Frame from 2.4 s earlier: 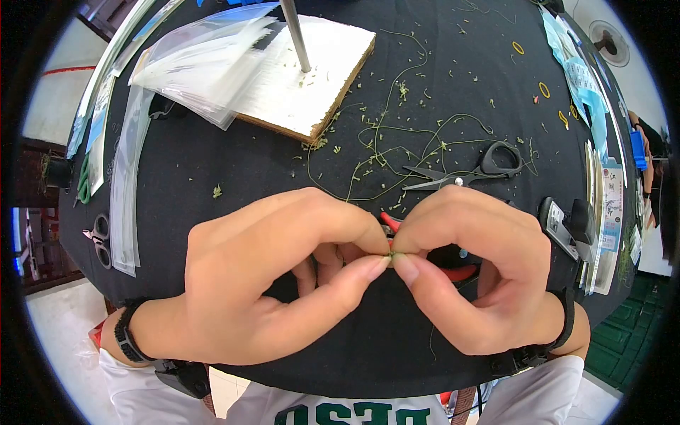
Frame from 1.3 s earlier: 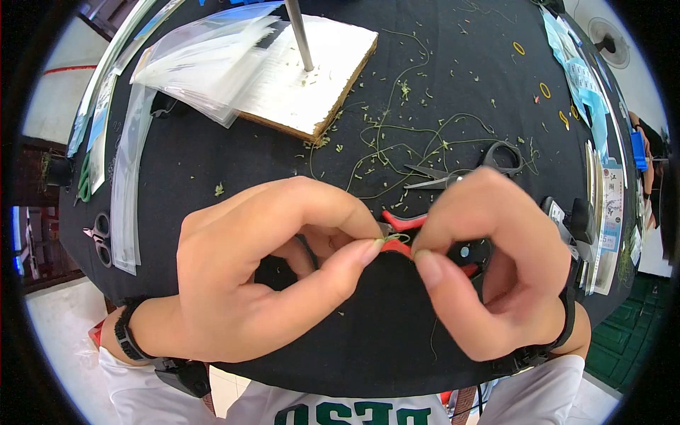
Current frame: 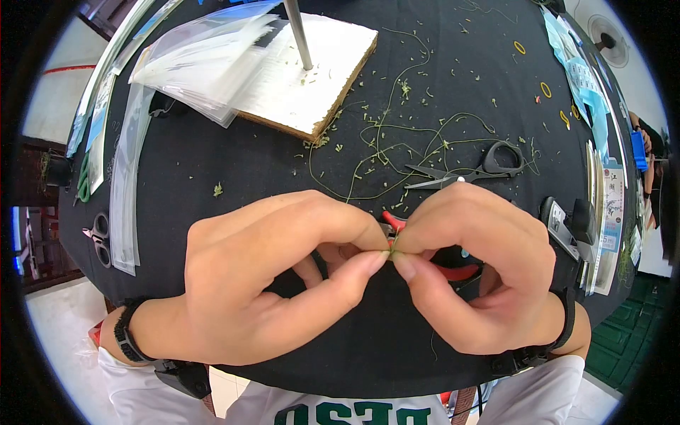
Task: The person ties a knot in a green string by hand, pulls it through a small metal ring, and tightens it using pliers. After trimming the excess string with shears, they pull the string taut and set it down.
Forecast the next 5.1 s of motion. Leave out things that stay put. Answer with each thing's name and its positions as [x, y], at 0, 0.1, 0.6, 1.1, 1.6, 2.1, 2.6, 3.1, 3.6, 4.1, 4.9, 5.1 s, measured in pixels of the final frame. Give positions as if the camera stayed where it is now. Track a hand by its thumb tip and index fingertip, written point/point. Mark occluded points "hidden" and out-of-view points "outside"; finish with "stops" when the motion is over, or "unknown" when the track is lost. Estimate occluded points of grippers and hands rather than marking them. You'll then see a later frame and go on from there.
left hand: [357, 259]/[362, 239] [359, 258]/[361, 240] [352, 252]/[355, 236] [354, 252]/[356, 240] [357, 256]/[362, 242] [364, 256]/[365, 243] [366, 255]/[367, 250] [365, 250]/[367, 246] [368, 251]/[369, 245] [367, 245]/[367, 245] [370, 254]/[369, 245] [368, 247]/[366, 244]
right hand: [418, 258]/[408, 250] [420, 256]/[411, 249] [418, 251]/[407, 239] [422, 252]/[411, 240] [421, 252]/[408, 244] [429, 253]/[416, 240] [427, 256]/[418, 244] [416, 251]/[411, 236] [412, 253]/[416, 244] [415, 257]/[414, 240] [422, 259]/[420, 249] [421, 258]/[418, 239]

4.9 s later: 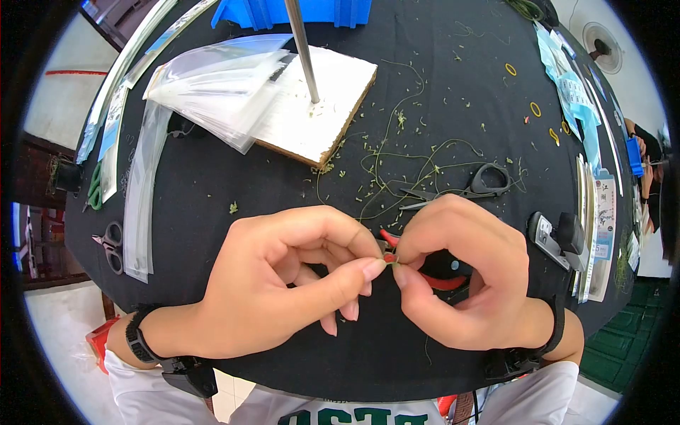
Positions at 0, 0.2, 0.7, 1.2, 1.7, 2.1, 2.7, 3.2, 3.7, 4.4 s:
right hand: [411, 269]/[409, 260] [410, 269]/[407, 252] [408, 270]/[403, 256] [409, 261]/[401, 249] [411, 265]/[402, 258] [410, 267]/[401, 260] [407, 271]/[402, 261] [408, 268]/[406, 262] [409, 270]/[406, 261] [409, 270]/[401, 258]

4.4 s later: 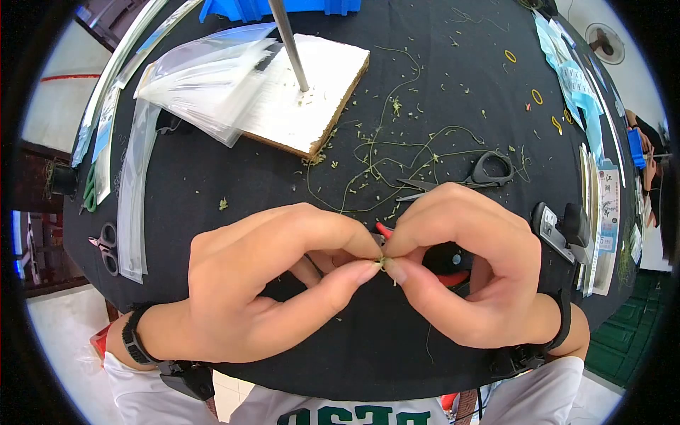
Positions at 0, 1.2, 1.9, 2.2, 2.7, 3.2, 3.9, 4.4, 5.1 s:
left hand: [347, 266]/[352, 242] [348, 273]/[357, 262] stops
right hand: [406, 267]/[396, 254] [418, 262]/[405, 249] [409, 270]/[398, 257] [412, 261]/[405, 253] [410, 268]/[398, 254] [404, 270]/[398, 257] [413, 266]/[411, 253] [405, 266]/[398, 253] [409, 263]/[397, 253]

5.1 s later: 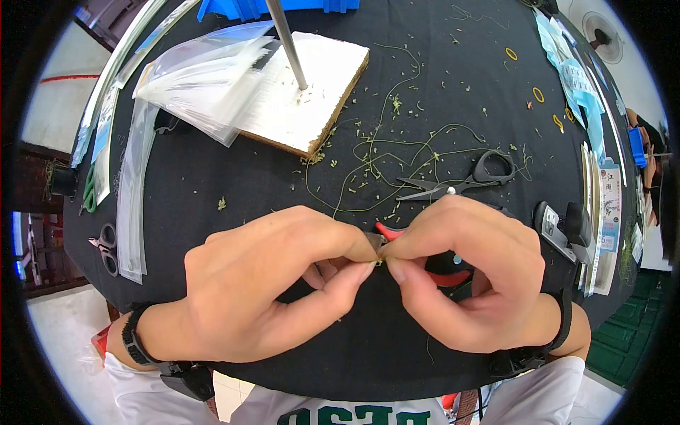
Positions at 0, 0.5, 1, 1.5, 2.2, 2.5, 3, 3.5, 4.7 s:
left hand: [349, 269]/[357, 248] [356, 268]/[359, 247] [354, 269]/[356, 246] [348, 267]/[351, 252] [348, 270]/[349, 253] [346, 267]/[350, 248] [346, 261]/[349, 246] [348, 258]/[349, 253] [343, 257]/[343, 244]
right hand: [408, 263]/[396, 253] [406, 254]/[396, 245] [402, 259]/[399, 247] [410, 262]/[400, 247] [405, 256]/[397, 247] [403, 253]/[398, 243] [409, 256]/[397, 243] [409, 257]/[397, 244] [409, 253]/[400, 238]

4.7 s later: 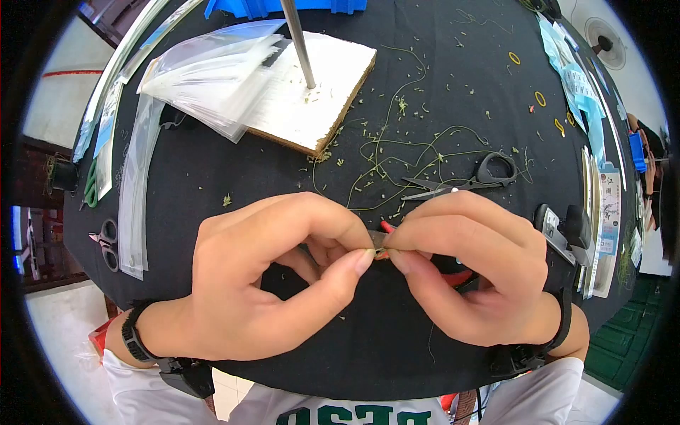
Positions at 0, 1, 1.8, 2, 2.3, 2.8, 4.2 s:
green string: [381, 251] [390, 258] [388, 263] [384, 264] [385, 262] [379, 263] [384, 264]
left hand: [349, 255]/[349, 241] [360, 261]/[364, 246] [360, 268]/[363, 244] [360, 268]/[365, 248] [356, 266]/[360, 250] [354, 260]/[357, 249] [358, 271]/[361, 256]
right hand: [413, 252]/[405, 236] [406, 259]/[398, 243] [400, 266]/[403, 258] [401, 267]/[403, 259] [407, 266]/[407, 261] [401, 265]/[401, 260] [413, 263]/[406, 254]

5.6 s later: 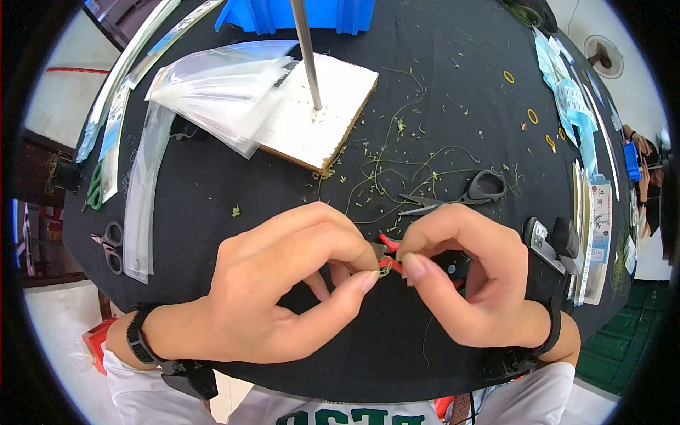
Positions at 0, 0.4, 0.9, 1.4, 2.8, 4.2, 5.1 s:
left hand: [357, 277]/[361, 264] [357, 276]/[361, 263] [355, 280]/[359, 267] [361, 281]/[362, 262] [360, 278]/[362, 262] [367, 282]/[373, 260] [373, 292]/[375, 276]
right hand: [404, 266]/[406, 257] [404, 259]/[406, 245] [412, 258]/[414, 247] [398, 276]/[398, 266] [398, 264]/[401, 253] [402, 277]/[402, 267] [398, 284]/[399, 270]

